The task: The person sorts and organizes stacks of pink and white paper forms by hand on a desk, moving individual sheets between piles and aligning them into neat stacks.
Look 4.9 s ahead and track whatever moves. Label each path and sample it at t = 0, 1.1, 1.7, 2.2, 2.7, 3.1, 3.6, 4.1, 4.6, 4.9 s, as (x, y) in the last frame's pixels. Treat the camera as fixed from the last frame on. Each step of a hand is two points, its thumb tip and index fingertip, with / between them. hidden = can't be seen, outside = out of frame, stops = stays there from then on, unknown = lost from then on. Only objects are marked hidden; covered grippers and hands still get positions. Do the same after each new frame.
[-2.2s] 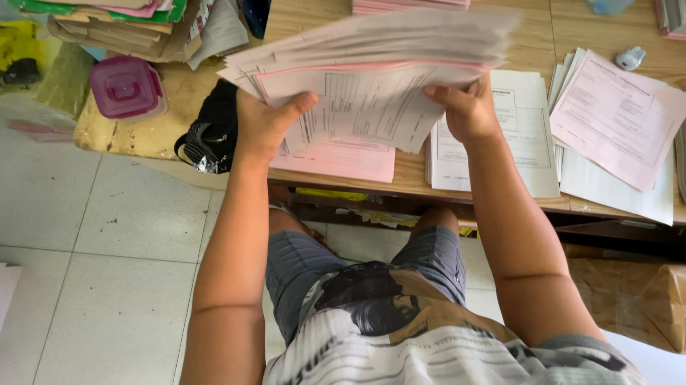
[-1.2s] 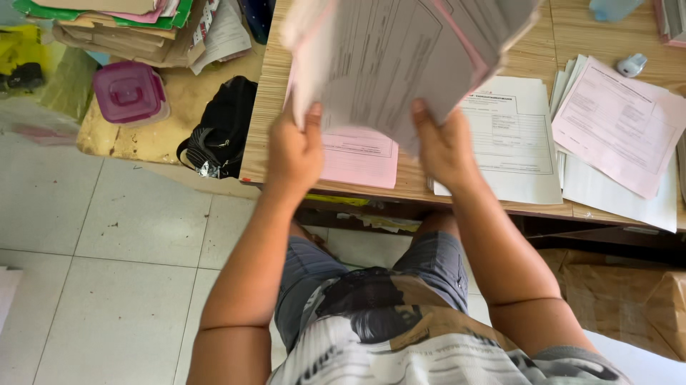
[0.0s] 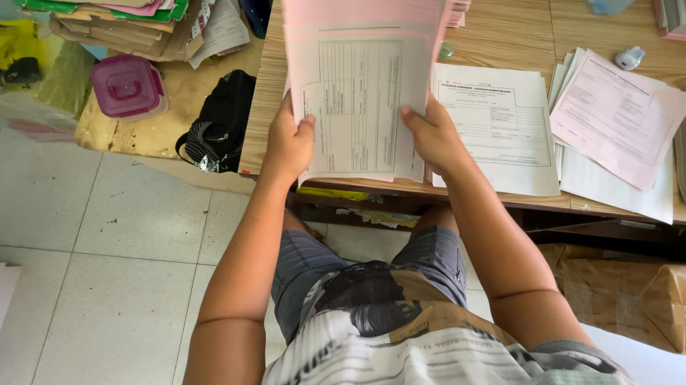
bundle of pink and white forms: (362, 86) (366, 81) (367, 61) (365, 72) (374, 64) (363, 86) (368, 64) (352, 84) (356, 97) (347, 36)
left hand: (312, 119)/(297, 87) (310, 106)/(313, 76) (330, 105)/(321, 58) (313, 87)/(294, 49) (333, 111)/(331, 65) (310, 111)/(311, 82) (313, 90)/(305, 68) (315, 89)/(310, 68) (322, 82)/(323, 65) (291, 66)/(234, 13)
right hand: (405, 108)/(403, 92) (411, 93)/(403, 73) (394, 99)/(383, 95) (414, 75)/(407, 70) (389, 111)/(379, 101) (406, 106)/(400, 91) (424, 77)/(450, 38) (395, 45)/outside (363, 68)/(376, 67) outside

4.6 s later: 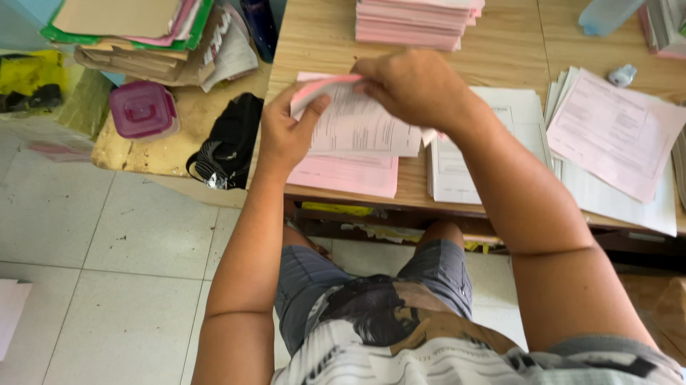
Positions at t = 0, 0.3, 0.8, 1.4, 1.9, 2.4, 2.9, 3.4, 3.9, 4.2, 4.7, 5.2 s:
bundle of pink and white forms: (356, 115) (346, 61) (362, 64) (367, 71) (357, 89) (353, 76) (350, 86) (351, 72) (353, 91) (333, 79) (336, 44) (353, 93)
left hand: (323, 102)/(325, 87) (294, 89)/(244, 43) (341, 105)/(338, 77) (311, 83)/(268, 40) (307, 109)/(296, 70) (311, 89)/(276, 49) (309, 109)/(297, 75) (315, 83)/(286, 42) (319, 107)/(320, 93) (309, 90)/(308, 80) (303, 90)/(258, 38) (311, 148)/(294, 124)
right hand: (362, 90)/(374, 88) (423, 14)/(414, 9) (380, 106)/(370, 113) (395, 76)/(401, 58) (399, 92)/(395, 71) (385, 82)/(407, 46) (386, 99)/(386, 79) (385, 86)/(388, 62) (399, 95)/(389, 89) (348, 133)/(384, 68) (402, 91)/(393, 72) (393, 145)/(392, 127)

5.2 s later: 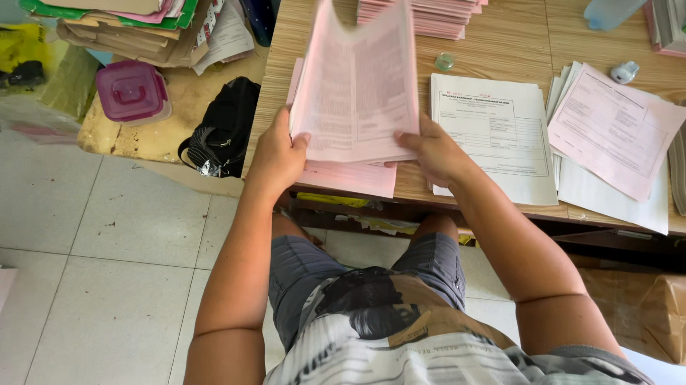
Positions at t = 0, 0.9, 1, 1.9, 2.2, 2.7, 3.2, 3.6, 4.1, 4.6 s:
bundle of pink and white forms: (357, 88) (342, 93) (327, 100) (377, 100) (377, 91) (360, 79) (381, 75) (360, 75) (358, 99) (341, 72)
left hand: (312, 143)/(295, 118) (318, 123)/(290, 91) (316, 125)/(288, 94) (324, 124)/(311, 107) (336, 125)/(323, 123) (345, 133)/(350, 107) (313, 123)/(315, 81) (351, 126)/(338, 82) (312, 127)/(310, 91) (334, 118)/(318, 70)
right hand: (396, 142)/(395, 124) (406, 139)/(390, 122) (397, 155)/(376, 133) (405, 133)/(400, 127) (395, 140)/(400, 126) (388, 155)/(379, 128) (414, 119)/(410, 102) (373, 133)/(369, 122) (396, 124)/(387, 106) (357, 118)/(352, 84)

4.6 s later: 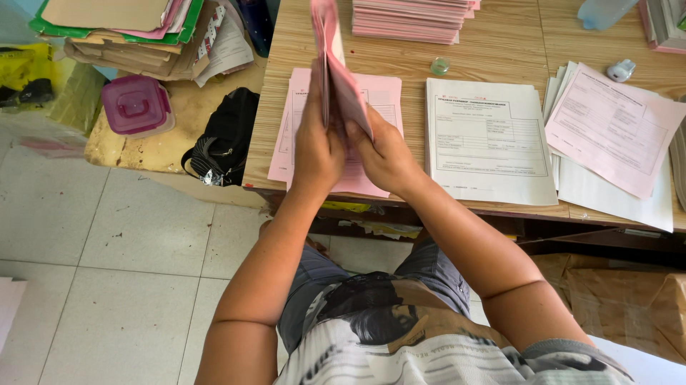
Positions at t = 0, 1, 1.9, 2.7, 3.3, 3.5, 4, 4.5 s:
bundle of pink and white forms: (336, 73) (335, 62) (357, 97) (354, 103) (341, 55) (357, 82) (347, 92) (353, 81)
left hand: (330, 119)/(312, 71) (321, 99)/(296, 56) (316, 100)/(295, 58) (317, 104)/(319, 94) (294, 91)/(269, 61) (322, 113)/(307, 80) (297, 121)/(293, 96) (330, 130)/(326, 88)
right hand: (353, 118)/(347, 85) (355, 110)/(355, 78) (401, 77)/(447, 9) (320, 91)/(285, 17) (404, 50)/(402, 63) (368, 109)/(366, 102) (395, 105)/(386, 98) (366, 133)/(362, 111)

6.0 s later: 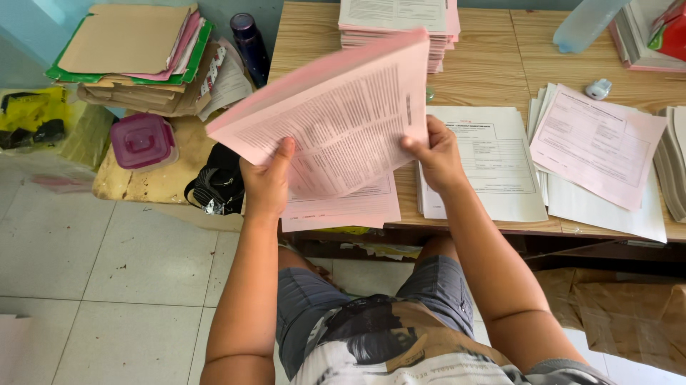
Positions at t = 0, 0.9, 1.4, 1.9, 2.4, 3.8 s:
bundle of pink and white forms: (330, 120) (336, 132) (347, 78) outside outside (402, 33)
left hand: (297, 142)/(286, 126) (308, 161)/(303, 149) (317, 118)/(317, 109) (331, 121)/(336, 116) (331, 121)/(336, 116) (379, 136)/(368, 105)
right hand: (396, 144)/(401, 130) (370, 152)/(369, 135) (400, 121)/(403, 120) outside (415, 1)/outside (458, 95)/(450, 90)

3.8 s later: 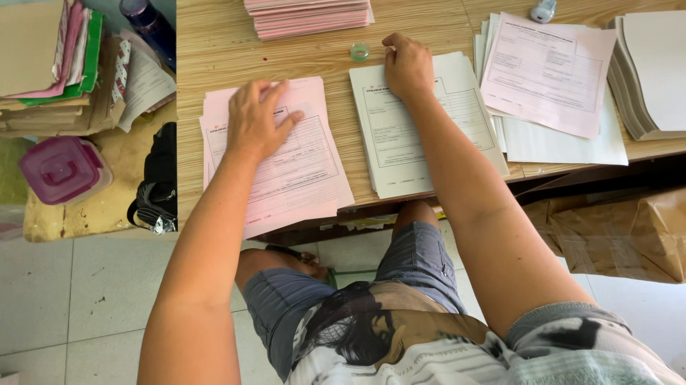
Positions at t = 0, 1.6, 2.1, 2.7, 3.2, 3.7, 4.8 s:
gray cardboard sheet: (659, 70) hidden hidden outside hidden hidden hidden
single pale pink form: (548, 74) (548, 74) (548, 74) (548, 74) (548, 74) (548, 74) (571, 89)
left hand: (309, 113)/(290, 78) (301, 99)/(286, 82) (302, 102)/(287, 81) (292, 95)/(280, 80) stops

